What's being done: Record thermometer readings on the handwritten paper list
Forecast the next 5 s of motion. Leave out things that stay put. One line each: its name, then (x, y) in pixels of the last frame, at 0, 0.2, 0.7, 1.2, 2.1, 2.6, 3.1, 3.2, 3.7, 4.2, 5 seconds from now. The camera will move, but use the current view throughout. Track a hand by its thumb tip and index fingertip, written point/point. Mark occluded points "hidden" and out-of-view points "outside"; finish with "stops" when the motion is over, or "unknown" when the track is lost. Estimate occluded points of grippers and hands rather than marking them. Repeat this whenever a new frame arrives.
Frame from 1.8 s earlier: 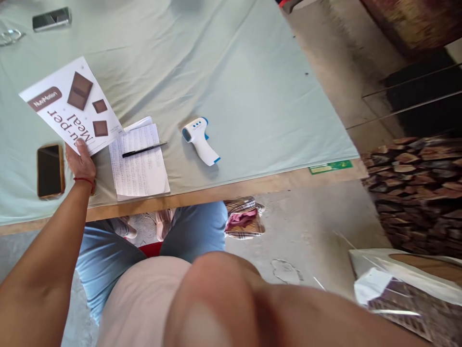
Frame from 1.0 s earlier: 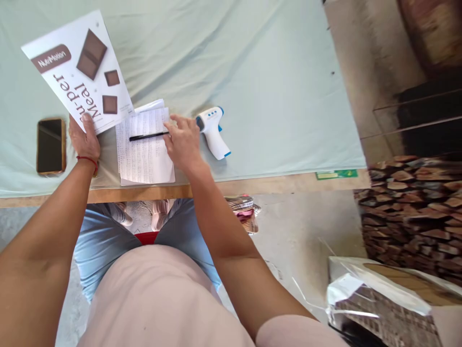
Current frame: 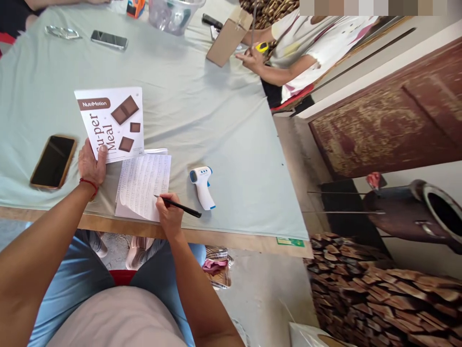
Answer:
black pen: (179, 205) (179, 206) (177, 207) (179, 207) (181, 208) (179, 207) (179, 207) (180, 208) (173, 180) (155, 180) (155, 180)
white and blue infrared thermometer: (203, 186) (203, 186) (203, 186) (203, 186) (203, 186) (203, 186) (203, 186) (203, 186) (203, 186) (201, 182) (134, 158)
right hand: (162, 198)/(160, 200) (160, 199)/(160, 201) (160, 200)/(159, 202) (161, 199)/(160, 202) (163, 199)/(162, 202) (163, 199)/(162, 203) (163, 199)/(163, 202) (163, 199)/(162, 203) (175, 183)/(170, 177) (196, 192)/(205, 185) (125, 168)/(130, 176)

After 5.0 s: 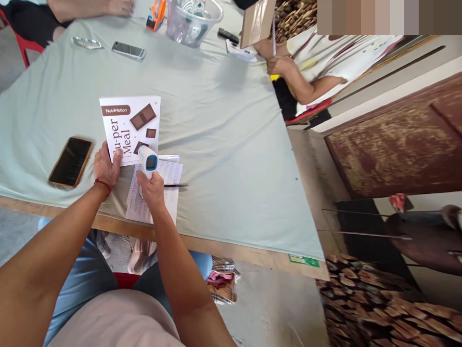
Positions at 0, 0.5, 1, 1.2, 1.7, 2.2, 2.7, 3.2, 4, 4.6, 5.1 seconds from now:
black pen: (167, 186) (167, 186) (167, 186) (167, 186) (167, 186) (167, 186) (205, 180) (199, 214) stops
white and blue infrared thermometer: (148, 162) (148, 161) (174, 170) (202, 182) (216, 192) (220, 203) stops
right hand: (138, 170)/(142, 179) (137, 168)/(139, 176) (159, 176)/(159, 185) (185, 187)/(188, 197) (202, 197)/(204, 195) (191, 192)/(190, 183) (187, 193)/(186, 195) (177, 205)/(174, 204) stops

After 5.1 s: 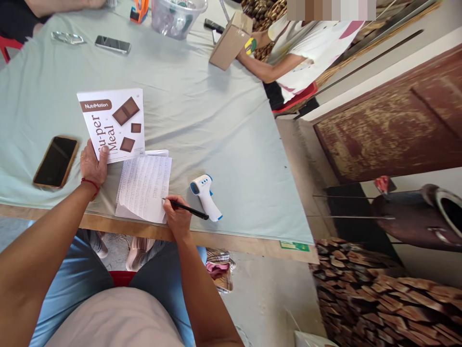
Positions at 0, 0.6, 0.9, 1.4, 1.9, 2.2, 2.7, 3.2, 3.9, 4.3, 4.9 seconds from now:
black pen: (186, 208) (189, 208) (187, 208) (187, 208) (189, 208) (189, 209) (188, 211) (155, 180) (153, 177) stops
white and blue infrared thermometer: (206, 196) (206, 196) (206, 196) (206, 196) (206, 196) (206, 196) (206, 196) (206, 196) (153, 170) (128, 157) (127, 158)
right hand: (168, 201)/(165, 203) (170, 201)/(167, 202) (169, 201)/(166, 202) (169, 201)/(166, 202) (170, 201)/(167, 203) (170, 201)/(167, 204) (181, 193)/(179, 188) (171, 186)/(173, 176) (141, 180)/(145, 187) (122, 169)/(124, 178) (119, 168)/(122, 173)

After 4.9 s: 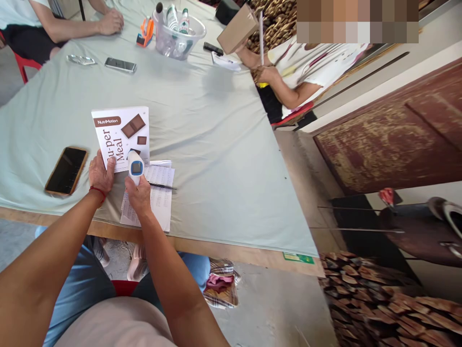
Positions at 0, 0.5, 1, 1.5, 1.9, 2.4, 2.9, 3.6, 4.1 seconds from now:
white Su-per Meal box with chocolate pictures: (122, 139) (123, 139) (123, 140) (125, 140) (124, 139) (124, 140) (124, 139) (126, 141) (128, 147)
black pen: (158, 185) (158, 185) (158, 185) (161, 190) (182, 221) stops
white and blue infrared thermometer: (135, 168) (204, 189) (204, 199) stops
left hand: (113, 158)/(108, 153) (113, 158)/(109, 153) (113, 158)/(109, 153) (114, 158)/(110, 152) (114, 158)/(109, 152) (114, 159)/(108, 152) (114, 158)/(109, 152) (116, 161)/(110, 152) (121, 173)/(109, 156)
right hand: (126, 176)/(129, 182) (200, 202)/(208, 191) (177, 193)/(177, 187) (169, 200)/(169, 201) (164, 211)/(162, 210) stops

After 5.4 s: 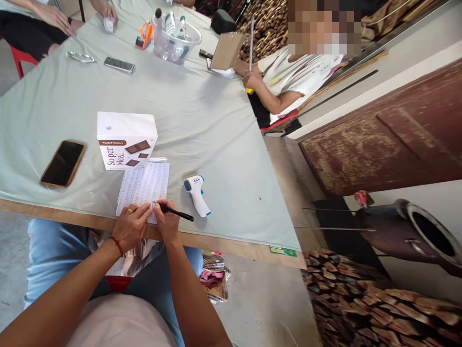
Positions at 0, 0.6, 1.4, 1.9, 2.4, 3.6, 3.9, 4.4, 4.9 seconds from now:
black pen: (175, 212) (176, 211) (177, 212) (177, 212) (176, 211) (178, 212) (182, 214) (152, 196) (151, 192)
left hand: (144, 220)/(154, 210) (144, 219)/(153, 210) (144, 219)/(153, 209) (144, 219)/(154, 209) (144, 219)/(154, 209) (144, 220)/(154, 210) (145, 220)/(154, 210) (133, 211)/(138, 210) (119, 163)/(111, 144)
right hand: (157, 204)/(156, 206) (157, 204)/(155, 206) (159, 204)/(157, 205) (160, 204)/(157, 206) (160, 204)/(158, 206) (160, 204)/(158, 206) (164, 202)/(162, 203) (165, 193)/(165, 185) (189, 197)/(196, 190)

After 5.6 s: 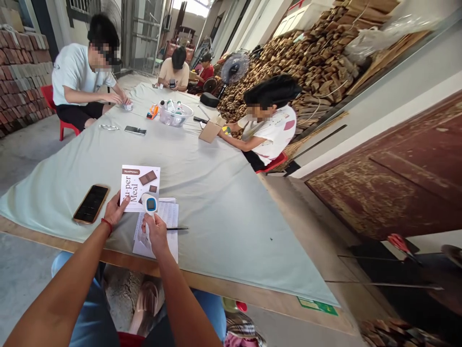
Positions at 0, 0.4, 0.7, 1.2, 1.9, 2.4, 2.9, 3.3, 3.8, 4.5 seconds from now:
black pen: (173, 228) (173, 228) (173, 228) (173, 228) (173, 228) (173, 228) (173, 228) (178, 224) (203, 243) (191, 238)
white and blue infrared thermometer: (150, 205) (148, 204) (148, 204) (149, 204) (149, 204) (174, 214) (214, 229) (218, 237) stops
left hand: (129, 196)/(128, 191) (128, 198)/(128, 191) (128, 198)/(128, 191) (127, 198)/(127, 192) (128, 198)/(128, 191) (124, 197)/(118, 184) (125, 197)/(120, 184) (127, 204)/(117, 190) (173, 260)/(175, 245) (174, 260)/(178, 245)
right hand: (145, 214)/(146, 223) (143, 214)/(144, 222) (143, 213)/(144, 220) (143, 213)/(143, 221) (142, 213)/(143, 220) (166, 223)/(166, 222) (210, 236)/(219, 230) (179, 229)/(176, 228) (179, 235)/(178, 235) (175, 237)/(175, 238)

